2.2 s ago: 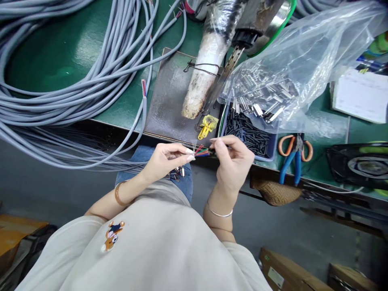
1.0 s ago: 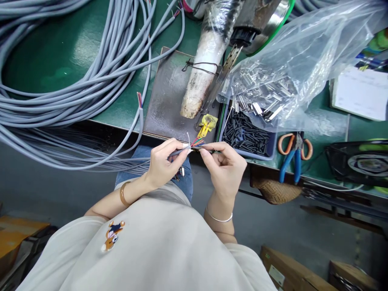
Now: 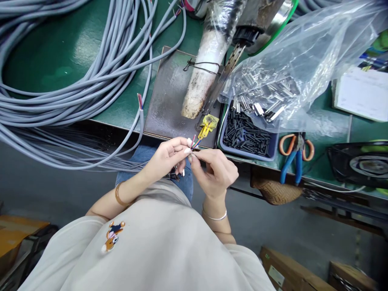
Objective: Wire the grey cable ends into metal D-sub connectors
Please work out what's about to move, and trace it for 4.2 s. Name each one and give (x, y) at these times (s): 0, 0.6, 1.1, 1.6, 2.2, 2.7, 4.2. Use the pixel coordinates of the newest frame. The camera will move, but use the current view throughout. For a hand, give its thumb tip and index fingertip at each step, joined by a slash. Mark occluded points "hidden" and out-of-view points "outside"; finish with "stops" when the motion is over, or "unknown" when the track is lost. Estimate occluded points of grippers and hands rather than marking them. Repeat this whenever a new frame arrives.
left hand: (196, 149)/(192, 149) (195, 156)/(183, 153) (195, 157)/(182, 154) (199, 159)/(182, 157) (196, 150)/(184, 151) (201, 156)/(190, 151) (198, 149)/(187, 152)
right hand: (193, 156)/(190, 157) (195, 155)/(194, 149) (193, 152)/(190, 153) (196, 151)/(193, 151) (208, 146)/(203, 144) (197, 153)/(194, 152) (199, 149)/(197, 151)

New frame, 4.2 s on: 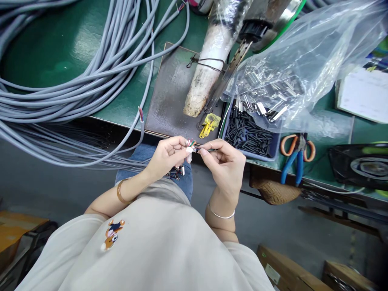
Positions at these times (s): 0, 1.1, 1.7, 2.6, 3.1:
left hand: (199, 148)/(188, 151) (199, 144)/(190, 146) (200, 147)/(194, 148) (205, 155)/(196, 154) (203, 155)/(192, 153)
right hand: (200, 148)/(198, 150) (202, 154)/(200, 140) (207, 153)/(204, 142) (205, 152)/(197, 148) (201, 150)/(198, 153)

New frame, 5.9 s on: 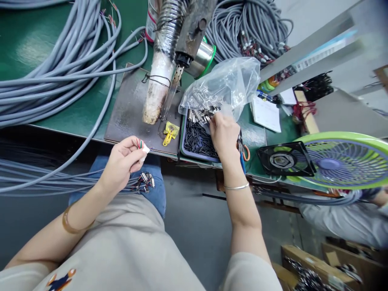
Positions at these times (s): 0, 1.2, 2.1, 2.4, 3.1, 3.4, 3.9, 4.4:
grey cable with coloured wire ends: (141, 145) (147, 145) (130, 161) (140, 154) (147, 142) (148, 137) stops
metal D-sub connector: hidden (172, 141) (166, 155) (156, 155) (161, 142) (163, 139) stops
left hand: (151, 152)/(142, 151) (160, 148)/(149, 151) (135, 164)/(129, 165) (153, 161)/(141, 160) (158, 146)/(149, 148) (157, 141)/(151, 143) (158, 138)/(150, 141) (159, 142)/(152, 143)

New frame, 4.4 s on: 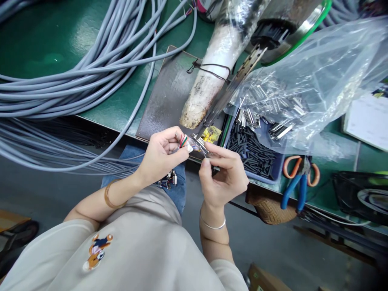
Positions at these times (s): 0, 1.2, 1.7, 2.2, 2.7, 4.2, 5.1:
metal D-sub connector: (200, 145) (198, 140) (196, 142) (198, 142) (199, 142) (194, 139) (196, 143)
right hand: (201, 158)/(203, 163) (199, 152)/(200, 156) (197, 155)/(199, 159) (197, 152)/(200, 155) (195, 150)/(198, 155) (194, 150)/(198, 154) (197, 151)/(201, 158)

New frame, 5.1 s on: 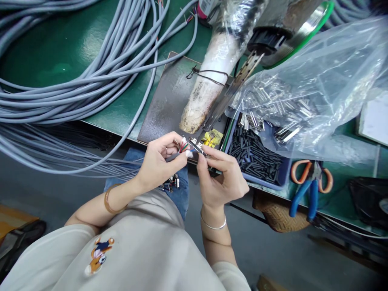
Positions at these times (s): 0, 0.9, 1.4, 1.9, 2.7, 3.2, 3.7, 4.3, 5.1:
grey cable with coloured wire ends: (183, 148) (189, 164) (191, 165) (183, 173) (188, 172) (180, 159) (185, 152) (184, 147) (184, 149)
metal D-sub connector: (196, 147) (195, 162) (202, 170) (200, 166) (197, 179) (193, 158) (195, 149) (196, 144) (194, 147)
left hand: (192, 156)/(186, 153) (193, 174)/(192, 167) (197, 176)/(193, 169) (186, 177)/(184, 174) (199, 190)/(187, 173) (189, 165)/(179, 159) (196, 159)/(183, 157) (191, 152)/(185, 152) (196, 157)/(184, 153)
right hand: (198, 156)/(201, 163) (198, 166)/(197, 173) (219, 170)/(214, 171) (191, 182)/(190, 177) (207, 171)/(203, 179) (201, 172)/(203, 173) (198, 162)/(200, 166) (199, 155)/(202, 159) (200, 156)/(200, 161)

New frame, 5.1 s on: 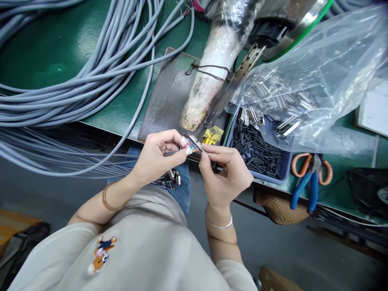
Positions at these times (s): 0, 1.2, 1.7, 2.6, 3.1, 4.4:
left hand: (197, 154)/(186, 151) (200, 153)/(189, 150) (198, 166)/(186, 157) (193, 153)/(184, 153) (196, 147)/(187, 147) (192, 152)/(186, 154)
right hand: (201, 154)/(202, 158) (207, 150)/(207, 150) (223, 161)/(222, 161) (201, 158)/(203, 163) (201, 151)/(204, 156) (198, 154)/(201, 159)

